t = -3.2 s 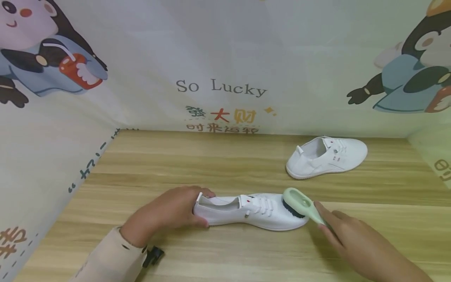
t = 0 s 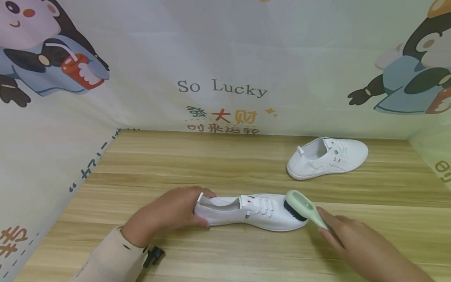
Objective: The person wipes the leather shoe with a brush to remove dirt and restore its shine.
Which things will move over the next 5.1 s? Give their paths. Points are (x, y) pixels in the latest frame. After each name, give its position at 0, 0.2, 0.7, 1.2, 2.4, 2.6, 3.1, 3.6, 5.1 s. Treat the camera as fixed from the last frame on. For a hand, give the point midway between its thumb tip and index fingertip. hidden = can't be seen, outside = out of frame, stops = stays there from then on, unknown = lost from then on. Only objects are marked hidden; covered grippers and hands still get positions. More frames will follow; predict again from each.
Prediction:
light green shoe brush: (310, 211) (311, 211) (321, 217) (312, 212) stops
right hand: (304, 215) (307, 215) (315, 219) (306, 216) (306, 219) (305, 216) (309, 217) (305, 216) (307, 213)

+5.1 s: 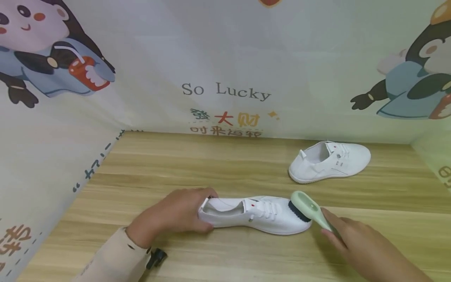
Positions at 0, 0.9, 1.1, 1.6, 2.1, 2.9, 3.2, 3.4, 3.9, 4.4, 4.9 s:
white leather lace-up shoe: (255, 215) (256, 207) (257, 208) (262, 211) (262, 213) (262, 219) stops
light green shoe brush: (315, 213) (316, 207) (316, 207) (318, 205) (318, 205) (316, 213) (311, 215) (302, 215) (281, 215) (260, 216) (260, 216)
left hand: (210, 209) (211, 196) (211, 197) (214, 193) (215, 187) (215, 191) stops
right hand: (309, 216) (312, 209) (310, 209) (313, 207) (312, 207) (309, 211) (304, 212) (296, 212) (274, 210) (253, 210) (253, 210)

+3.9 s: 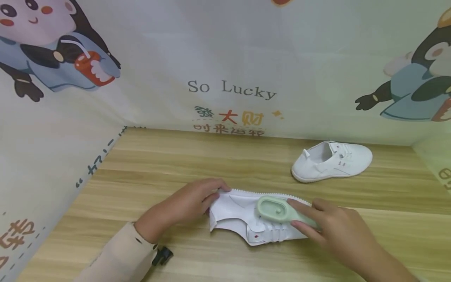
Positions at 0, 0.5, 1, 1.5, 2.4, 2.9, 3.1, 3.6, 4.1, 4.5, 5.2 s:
light green shoe brush: (285, 213) (264, 214) (264, 213) (285, 211) (296, 211) (283, 216) (274, 218) (268, 219) (290, 218) (282, 218) (266, 217)
right hand: (279, 208) (258, 208) (258, 207) (280, 207) (291, 203) (277, 210) (268, 212) (263, 215) (284, 212) (275, 212) (261, 212)

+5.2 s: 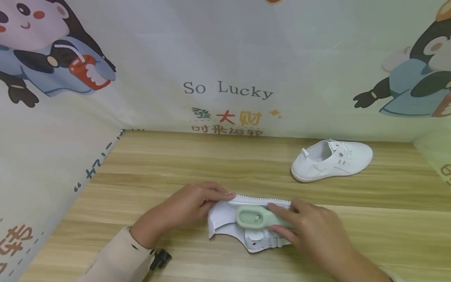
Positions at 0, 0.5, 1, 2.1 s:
light green shoe brush: (265, 219) (292, 217) (273, 214) (320, 201)
right hand: (260, 213) (287, 210) (267, 209) (308, 201)

